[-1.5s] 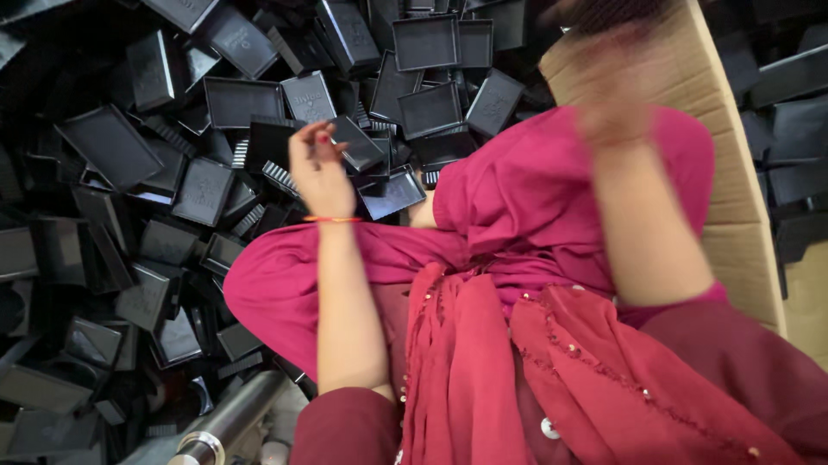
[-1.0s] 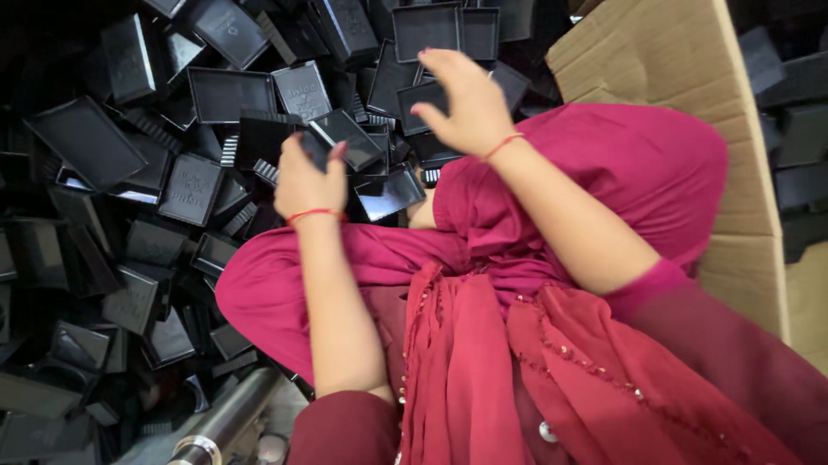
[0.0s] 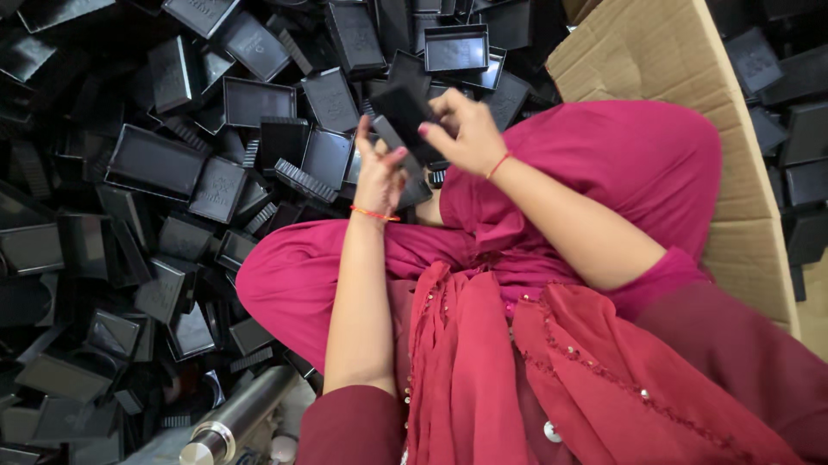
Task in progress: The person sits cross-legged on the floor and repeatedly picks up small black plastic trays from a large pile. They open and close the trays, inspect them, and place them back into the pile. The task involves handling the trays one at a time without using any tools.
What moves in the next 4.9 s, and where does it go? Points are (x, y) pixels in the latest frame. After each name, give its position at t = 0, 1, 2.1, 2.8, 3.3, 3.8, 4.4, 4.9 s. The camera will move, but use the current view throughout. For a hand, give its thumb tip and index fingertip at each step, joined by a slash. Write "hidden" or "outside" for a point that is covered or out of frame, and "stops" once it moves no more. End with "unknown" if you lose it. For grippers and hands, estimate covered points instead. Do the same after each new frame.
black ribbed plastic tray: (409, 119) (416, 141) hidden hidden hidden hidden hidden hidden
black ribbed plastic tray: (356, 164) (356, 164) (356, 164) (426, 118) (423, 112) (408, 126) (406, 134) (391, 153)
black plastic lid: (326, 159) (326, 159) (326, 159) (326, 159) (381, 129) (395, 137) (397, 141) (388, 169)
left hand: (399, 152)/(363, 117) (420, 160)/(383, 120) (317, 134)/(314, 145) (400, 143)/(390, 137) (388, 142)/(371, 119) (398, 147)/(375, 108) (402, 145)/(385, 122) (344, 128)/(363, 138)
right hand: (426, 129)/(435, 117) (437, 169)/(405, 123) unknown

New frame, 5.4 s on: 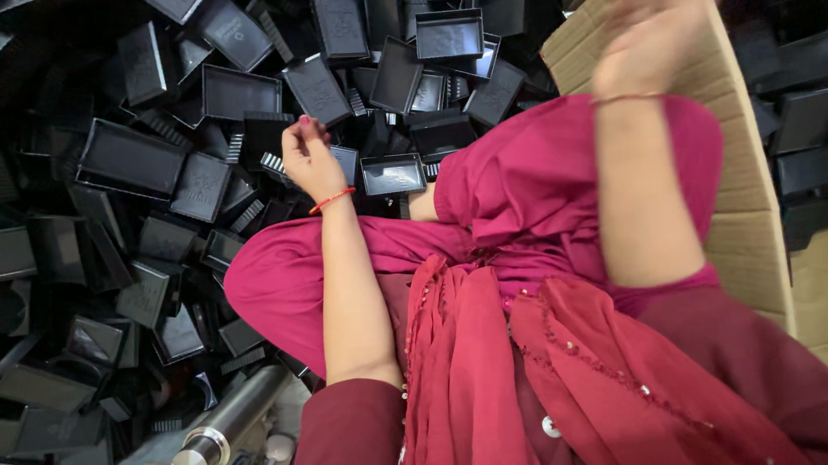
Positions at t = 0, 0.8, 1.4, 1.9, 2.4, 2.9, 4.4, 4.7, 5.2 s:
black ribbed plastic tray: (442, 132) (439, 102) (436, 80) (406, 105) (398, 130) (405, 117) hidden hidden hidden
black plastic lid: (317, 90) (301, 85) (301, 83) (394, 137) (386, 137) (399, 136) hidden hidden hidden
black ribbed plastic tray: (392, 173) (392, 173) (392, 173) (392, 173) (392, 173) (392, 173) (392, 173) (383, 174) (441, 41)
left hand: (302, 115)/(314, 120) (365, 105)/(347, 76) (360, 101)/(346, 87) (359, 131)/(352, 114) (379, 135)/(371, 112) (389, 130)/(375, 106) (284, 150)/(265, 151) (314, 153)/(231, 139) (384, 137)/(357, 98)

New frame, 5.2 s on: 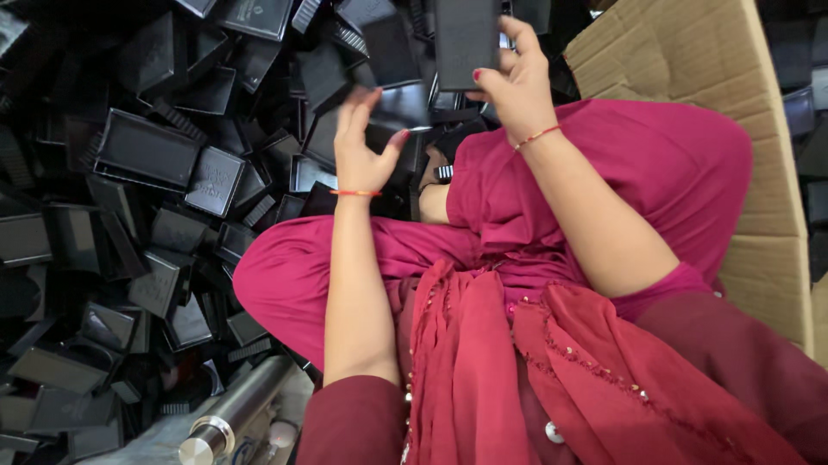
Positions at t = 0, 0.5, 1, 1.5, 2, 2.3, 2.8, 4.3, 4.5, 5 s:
black ribbed plastic tray: (466, 44) (502, 56) (472, 68) (421, 114) (410, 128) (403, 121) hidden hidden hidden hidden
black plastic lid: hidden (277, 21) (352, 56) (393, 127) (405, 141) (405, 136) hidden hidden hidden hidden
black ribbed plastic tray: hidden hidden hidden hidden (442, 100) (442, 100) (442, 100) (470, 75) (465, 74) (429, 100)
left hand: (399, 132)/(373, 92) (269, 31)/outside (352, 97)/(339, 18) (411, 136)/(370, 96) (393, 112)/(377, 105) (361, 101)/(363, 94) (293, 109)/(317, 99) (335, 55)/(300, 25) (342, 100)/(330, 75) (403, 111)/(382, 91)
right hand: (479, 72)/(492, 20) (530, 39)/(466, 54) (477, 81)/(444, 73) (422, 133)/(408, 90) (427, 163)/(410, 123) (431, 141)/(430, 123) outside (468, 92)/(445, 69) (474, 79)/(439, 68) (434, 106)/(414, 83)

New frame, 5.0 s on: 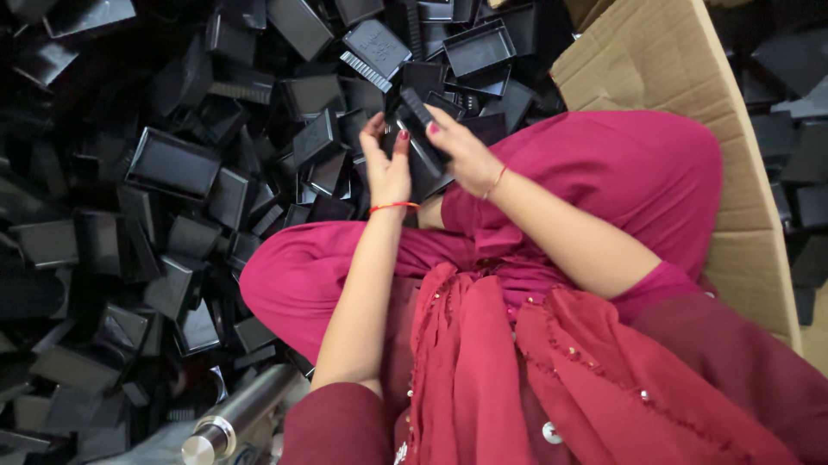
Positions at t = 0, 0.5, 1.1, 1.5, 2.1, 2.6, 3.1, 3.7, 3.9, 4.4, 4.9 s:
black ribbed plastic tray: (423, 119) (427, 120) (419, 149) (414, 148) hidden hidden hidden hidden hidden hidden hidden
black plastic lid: (408, 149) (424, 166) (415, 161) (415, 166) hidden hidden hidden hidden hidden hidden hidden
black ribbed plastic tray: (428, 183) (428, 183) (428, 183) (428, 183) (428, 183) (425, 190) (475, 94) (458, 105) (447, 98) (431, 127) (420, 131)
black plastic lid: hidden hidden hidden hidden hidden hidden hidden hidden (378, 119) (406, 150) (418, 150)
left hand: (402, 132)/(384, 115) (414, 156)/(406, 125) (407, 151)/(388, 127) (390, 132)/(386, 143) (293, 134)/(310, 135) (265, 148)/(261, 150) (395, 127)/(369, 123) (367, 121)/(364, 116) (372, 134)/(368, 121) (378, 130)/(365, 127) (411, 133)/(407, 122)
right hand: (429, 127)/(412, 106) (431, 141)/(431, 98) (427, 174)/(418, 127) (419, 177)/(423, 165) unknown

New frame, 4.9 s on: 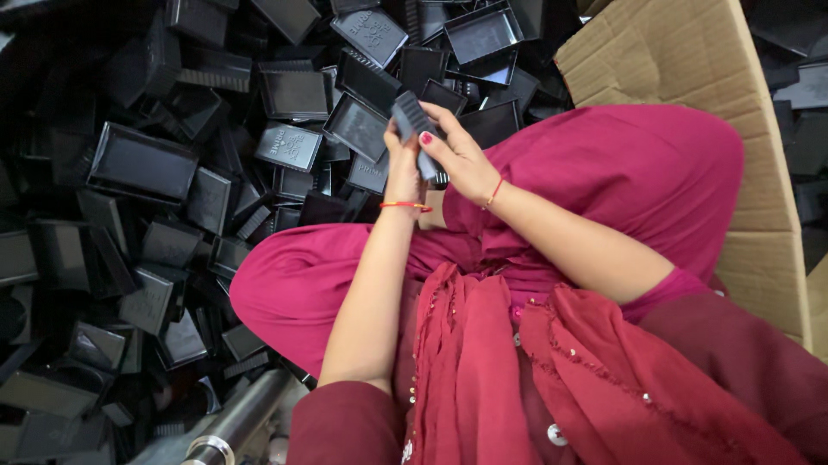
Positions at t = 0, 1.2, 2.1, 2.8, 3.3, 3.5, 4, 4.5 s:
black ribbed plastic tray: (414, 119) (411, 146) hidden hidden hidden hidden hidden hidden
black plastic lid: (410, 138) (411, 166) hidden hidden hidden hidden hidden hidden
black ribbed plastic tray: (444, 99) (444, 99) (444, 99) (436, 110) (461, 46) (445, 64) (419, 118) (415, 134)
black plastic lid: hidden hidden hidden hidden hidden (383, 86) (350, 89) (387, 151)
left hand: (403, 120)/(397, 107) (373, 123)/(375, 121) (298, 124)/(334, 121) (301, 31)/(305, 35) (394, 49)/outside (394, 98)/(354, 33) (385, 150)/(345, 99) (359, 134)/(373, 113)
right hand: (425, 135)/(416, 103) (425, 157)/(406, 138) outside (461, 126)/(456, 92) (458, 102)/(492, 24) (451, 103)/(460, 30) (444, 129)/(413, 68) (414, 155)/(406, 108)

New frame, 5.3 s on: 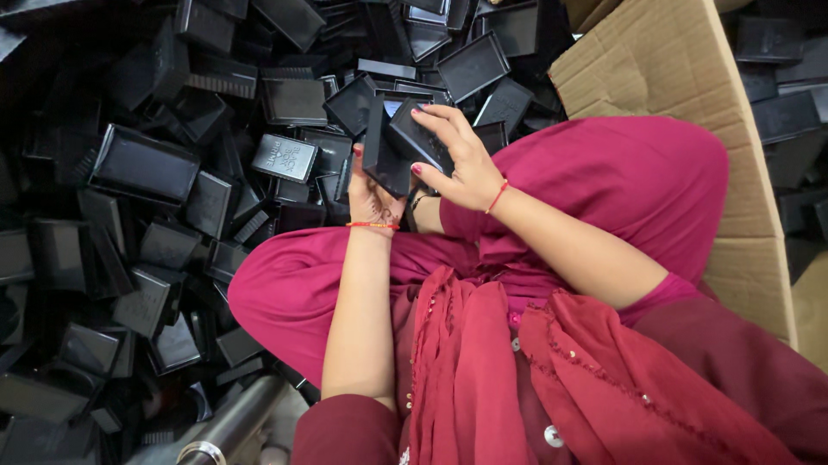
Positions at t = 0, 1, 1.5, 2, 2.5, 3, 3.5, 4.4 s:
black ribbed plastic tray: (422, 136) (415, 140) (387, 172) (634, 21) hidden hidden hidden hidden
black plastic lid: (383, 149) (406, 155) (388, 188) hidden hidden hidden hidden hidden
black ribbed plastic tray: (403, 110) (403, 110) (403, 110) (403, 110) (403, 110) (415, 122) (411, 108) (412, 131)
black plastic lid: (290, 18) (290, 18) (290, 18) (290, 18) (290, 18) (285, 4) (339, 55) (403, 146)
left hand: (355, 146)/(383, 130) (415, 158)/(384, 128) (334, 142)/(362, 145) (287, 151)/(324, 138) (265, 127)/(277, 127) outside (354, 73)/(301, 19) (406, 146)/(385, 123)
right hand: (420, 170)/(417, 114) (431, 151)/(419, 123) (408, 202)/(399, 171) (608, 34)/(566, 37) (431, 144)/(427, 102) (432, 127)/(443, 116) (435, 117)/(434, 103) (431, 148)/(412, 116)

